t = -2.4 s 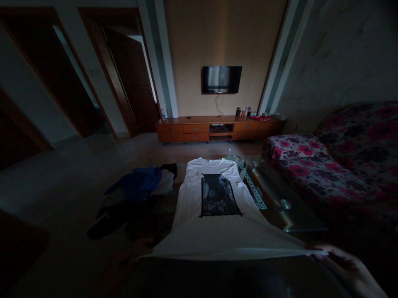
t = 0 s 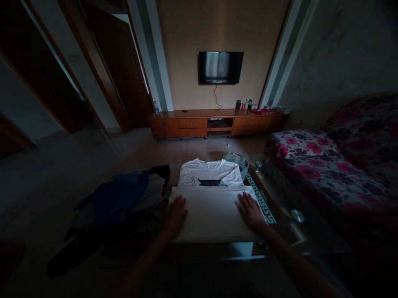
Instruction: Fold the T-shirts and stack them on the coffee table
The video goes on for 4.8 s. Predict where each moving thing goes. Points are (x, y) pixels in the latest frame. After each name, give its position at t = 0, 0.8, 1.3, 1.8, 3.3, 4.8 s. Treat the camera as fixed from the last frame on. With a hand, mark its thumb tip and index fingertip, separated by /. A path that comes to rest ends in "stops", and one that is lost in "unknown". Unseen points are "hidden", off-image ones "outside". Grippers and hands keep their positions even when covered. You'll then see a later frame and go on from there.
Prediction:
left hand: (185, 211)/(185, 201) (167, 228)/(163, 232) (166, 229)/(163, 233) (165, 236)/(160, 237) (206, 236)/(206, 219) (199, 218)/(197, 203)
right hand: (241, 205)/(240, 195) (269, 229)/(271, 233) unknown

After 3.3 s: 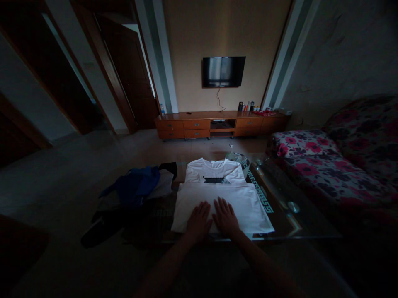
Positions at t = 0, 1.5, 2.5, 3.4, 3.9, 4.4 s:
white T-shirt with dark print: (218, 199) (217, 199) (216, 198) (219, 207) stops
left hand: (211, 221)/(211, 207) (204, 206)/(203, 194) (196, 195)/(193, 185) (186, 201)/(181, 191) (187, 200)/(181, 191) (187, 174)/(187, 172)
right hand: (214, 216)/(215, 202) (214, 206)/(216, 193) (227, 194)/(233, 183) (247, 200)/(252, 190) (247, 199)/(252, 190) unknown

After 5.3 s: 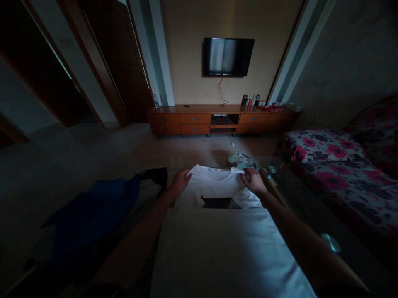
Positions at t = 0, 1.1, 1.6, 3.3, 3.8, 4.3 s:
white T-shirt with dark print: (224, 235) (228, 269) (230, 266) (228, 265) (228, 265) (225, 259)
left hand: (191, 175)/(191, 175) (179, 294)/(197, 279) (163, 269)/(166, 256) (177, 217)/(178, 223) (175, 220)/(172, 214) (197, 237)/(198, 220)
right hand: (242, 175)/(242, 174) outside/(269, 286) (298, 271)/(295, 264) (269, 219)/(269, 217) unknown

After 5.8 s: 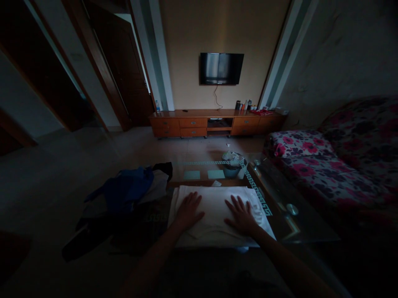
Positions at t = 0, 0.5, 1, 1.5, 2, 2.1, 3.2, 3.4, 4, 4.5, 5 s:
white T-shirt with dark print: (216, 217) (219, 217) (216, 217) (215, 213) (217, 213) (218, 213) (218, 210) (218, 210) (219, 209) (220, 211) (212, 212)
left hand: (203, 213)/(201, 197) (207, 199)/(209, 188) (193, 197)/(189, 185) (192, 195)/(191, 184) (198, 214)/(197, 198) (191, 212)/(189, 197) (188, 214)/(185, 199) (190, 213)/(186, 199) (203, 221)/(200, 204) (193, 217)/(190, 203) (179, 210)/(176, 200)
right hand: (226, 219)/(227, 201) (208, 196)/(210, 186) (233, 198)/(237, 187) (232, 194)/(239, 183) (232, 210)/(236, 196) (243, 210)/(247, 196) (245, 213)/(248, 200) (245, 213)/(248, 200) (231, 213)/(235, 200) (219, 219)/(220, 206) (240, 210)/(246, 200)

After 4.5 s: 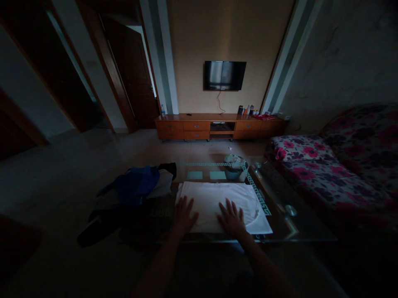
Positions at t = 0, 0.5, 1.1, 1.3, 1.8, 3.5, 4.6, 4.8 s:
white T-shirt with dark print: (220, 208) (213, 208) (212, 209) (213, 209) (220, 208) hidden hidden (222, 205)
left hand: (196, 213)/(192, 199) (183, 206)/(179, 197) (179, 202)/(177, 199) (180, 198)/(178, 196) (193, 199)/(192, 189) (194, 198)/(199, 188) (204, 202)/(205, 190) (208, 204)/(201, 181)
right hand: (219, 215)/(221, 203) (240, 208)/(246, 199) (236, 198)/(240, 193) (232, 196)/(231, 193) (205, 200)/(205, 191) unknown

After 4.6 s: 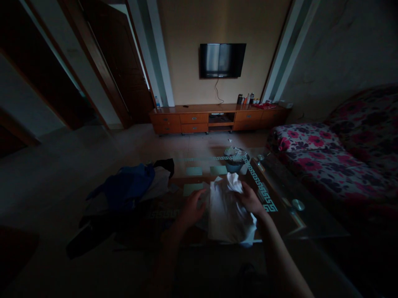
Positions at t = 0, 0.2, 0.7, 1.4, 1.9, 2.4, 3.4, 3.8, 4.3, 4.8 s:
white T-shirt with dark print: hidden (226, 208) (217, 222) (217, 225) (215, 224) (221, 229) (217, 200) (214, 198) (213, 222) (210, 221)
left hand: (204, 204)/(206, 190) (210, 207)/(201, 181) (213, 210)/(215, 201) (214, 215)/(214, 210) (205, 209)/(205, 208) (193, 217)/(194, 209) (191, 183)/(188, 176) (206, 200)/(203, 188) (201, 221)/(199, 206) (196, 208)/(195, 194)

